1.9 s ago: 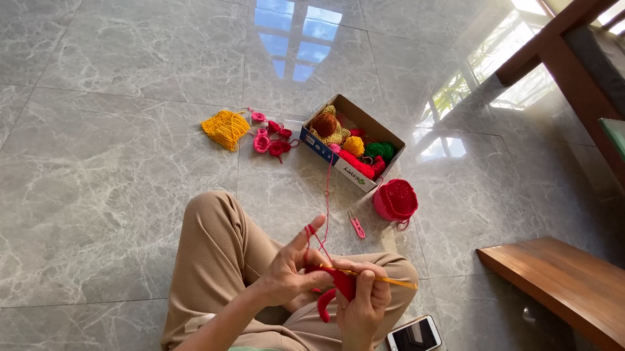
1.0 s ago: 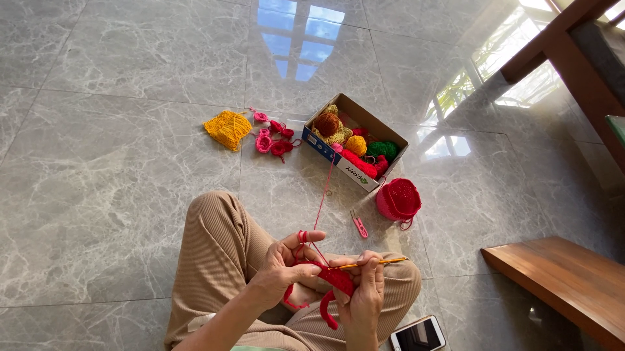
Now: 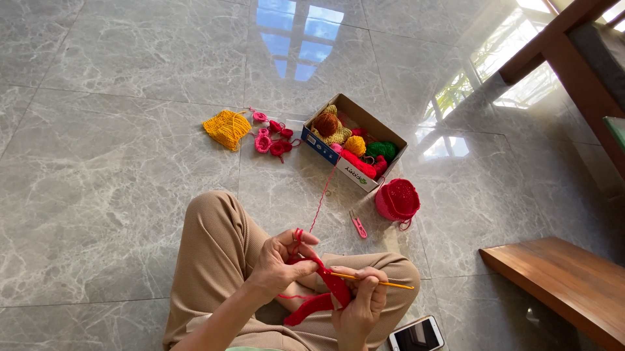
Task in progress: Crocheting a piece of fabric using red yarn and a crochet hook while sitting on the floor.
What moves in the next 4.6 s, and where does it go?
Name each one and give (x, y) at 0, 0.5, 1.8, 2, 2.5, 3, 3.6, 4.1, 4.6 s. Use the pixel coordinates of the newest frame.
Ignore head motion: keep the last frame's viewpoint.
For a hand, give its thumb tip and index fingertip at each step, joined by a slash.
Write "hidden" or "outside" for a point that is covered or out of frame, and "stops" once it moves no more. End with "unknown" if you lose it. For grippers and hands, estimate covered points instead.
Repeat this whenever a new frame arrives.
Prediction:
orange crochet hook: (369, 280) (358, 281) (337, 283) (337, 288) (357, 280) (359, 278) (345, 290) (359, 270) (358, 273)
red crocheted strip: (334, 288) (330, 280) (314, 278) (315, 283) (323, 282) (319, 293) (320, 276) (323, 291) (322, 291)
left hand: (313, 267)/(316, 243) (324, 271)/(317, 224) (320, 276)/(316, 224) (321, 270)/(314, 220) (312, 275)/(314, 223) (303, 275)/(319, 243) (320, 280)/(320, 231) (307, 282)/(320, 252) (306, 283)/(319, 248)
right hand: (376, 281)/(361, 276) (350, 276)/(345, 270) (328, 275)/(327, 268) (329, 278)/(326, 272) (350, 273)/(343, 267) (369, 279)/(354, 278) (338, 280)/(337, 274) (367, 269)/(354, 271) (365, 273)/(352, 271)

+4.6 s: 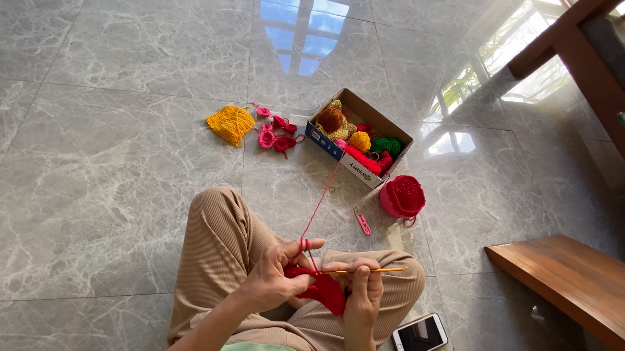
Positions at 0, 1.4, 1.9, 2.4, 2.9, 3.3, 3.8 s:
orange crochet hook: (361, 271) (336, 277) (354, 191) (330, 182) (330, 196) (338, 187) (309, 196)
red crocheted strip: (324, 289) (309, 268) (334, 220) (313, 198) (310, 202) (314, 207) (300, 200)
left hand: (308, 281)/(322, 245) (310, 269)/(319, 233) (305, 207)/(299, 193) (302, 185)/(282, 150) (299, 193)/(284, 159) (294, 197)/(296, 162) (298, 195)/(289, 164)
right hand: (368, 271)/(355, 269) (324, 268)/(322, 261) (355, 188)/(344, 193) (329, 180)/(318, 175) (318, 194)/(313, 187) (340, 185)/(331, 190) (301, 194)/(300, 185)

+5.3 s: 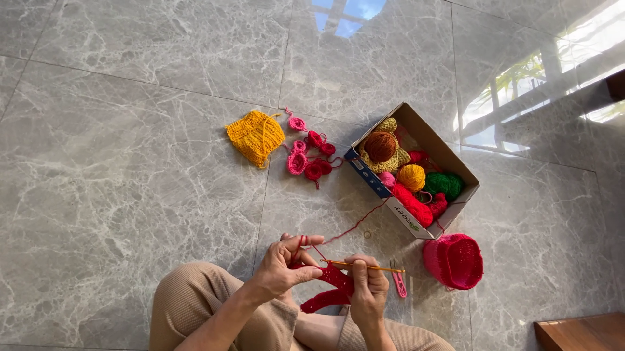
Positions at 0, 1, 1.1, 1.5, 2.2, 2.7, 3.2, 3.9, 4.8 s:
orange crochet hook: (363, 266) (364, 272) (364, 272) (331, 291) (362, 280) (355, 276) (327, 282) (368, 268) (361, 317)
red crocheted strip: (338, 283) (335, 287) (335, 289) (341, 269) (333, 287) (331, 283) (311, 265) (337, 289) (333, 322)
left hand: (319, 275)/(323, 241) (314, 275)/(322, 246) (316, 275)/(322, 247) (318, 269)/(317, 233) (319, 270)/(325, 247) (320, 270)/(321, 237) (320, 270)/(322, 243) (317, 280)/(311, 260) (333, 323)/(299, 248)
right hand: (357, 264)/(346, 264) (360, 272)/(349, 272) (358, 271)/(346, 272) (320, 277)/(321, 272) (356, 278)/(346, 274) (347, 275)/(340, 267) (318, 271)/(316, 264) (371, 266)/(358, 272) (352, 312)/(346, 304)

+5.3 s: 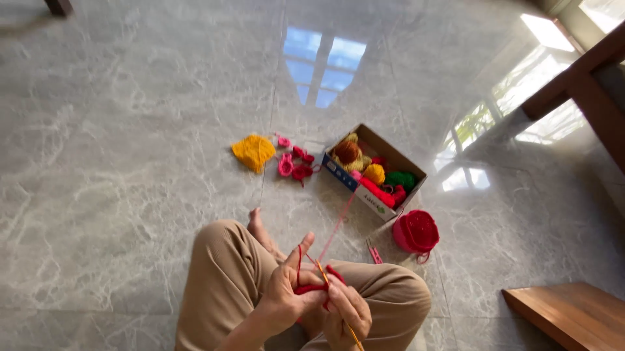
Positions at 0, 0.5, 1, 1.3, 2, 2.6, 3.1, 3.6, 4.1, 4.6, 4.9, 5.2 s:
orange crochet hook: (339, 306) (363, 312) (360, 293) (358, 291) (368, 292) (365, 290) (361, 285) (372, 293) (351, 313) (382, 312) (366, 308) (346, 312)
red crocheted strip: (320, 285) (320, 313) (324, 321) (328, 296) (337, 295) (336, 304) (337, 307) (335, 311) (319, 296) (332, 312) (333, 308) (318, 300)
left hand: (325, 295)/(309, 237) (305, 308)/(306, 245) (300, 304)/(318, 257) (332, 294)/(319, 244) (327, 291)/(319, 238) (328, 298)/(304, 232) (324, 302)/(317, 242) (319, 300)/(315, 244) (330, 304)/(324, 250) (323, 299)/(326, 266) (332, 305)/(329, 259) (335, 305)/(326, 253)
right hand: (331, 299)/(330, 290) (361, 310)/(349, 301) (374, 292)/(357, 294) (353, 288)/(341, 279) (361, 289)/(355, 278) (362, 286)/(347, 281) (373, 284)/(358, 279) (377, 292)/(362, 290) (342, 302)/(339, 297) (384, 310)/(371, 306) (361, 304)/(353, 295) (336, 301)/(335, 292)

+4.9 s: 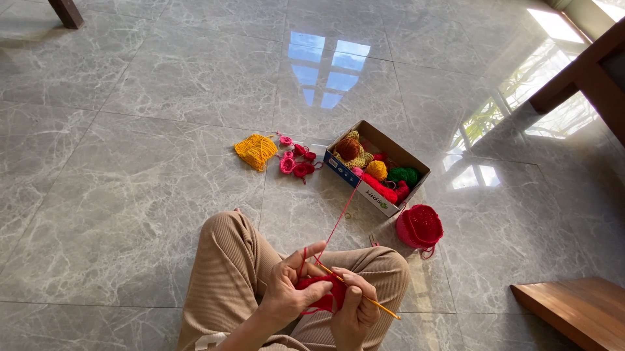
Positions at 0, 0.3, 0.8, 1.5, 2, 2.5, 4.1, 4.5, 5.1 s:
orange crochet hook: (358, 291) (340, 295) (359, 298) (353, 297) (358, 293) (365, 292) (307, 200) (326, 170) (290, 165)
red crocheted strip: (327, 292) (312, 284) (326, 294) (324, 295) (322, 302) (324, 302) (298, 229) (316, 193) (308, 193)
left hand: (326, 288)/(323, 246) (329, 289)/(319, 240) (320, 291)/(319, 239) (332, 295)/(325, 247) (318, 291)/(325, 246) (311, 284)/(319, 255) (284, 223)/(291, 224) (306, 184)/(312, 187) (272, 177)/(276, 181)
right hand: (354, 287)/(346, 279) (330, 286)/(329, 276) (358, 294)/(348, 289) (346, 291)/(340, 282) (361, 292)/(348, 284) (372, 293)/(359, 287) unknown

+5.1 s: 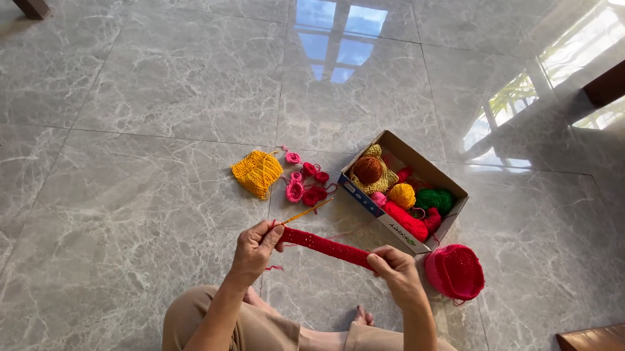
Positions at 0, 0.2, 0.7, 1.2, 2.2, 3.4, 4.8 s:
orange crochet hook: (304, 214) (302, 217) (341, 257) (363, 261) (358, 281) (364, 287) (349, 286)
red crocheted strip: (326, 247) (332, 248) (322, 270) (347, 277) (334, 276) (337, 285) (323, 276)
left hand: (281, 231)/(286, 235) (282, 234)/(287, 241) (316, 269)/(321, 271) (325, 273)/(310, 226) (331, 279)/(317, 235) (320, 275)/(319, 237) (328, 279)/(318, 238)
right hand: (371, 259)/(367, 257) (382, 262)/(376, 252) (344, 268)/(341, 242) (356, 259)/(349, 257) (349, 275)/(345, 266) (349, 280)/(345, 274) (336, 281)/(332, 271)

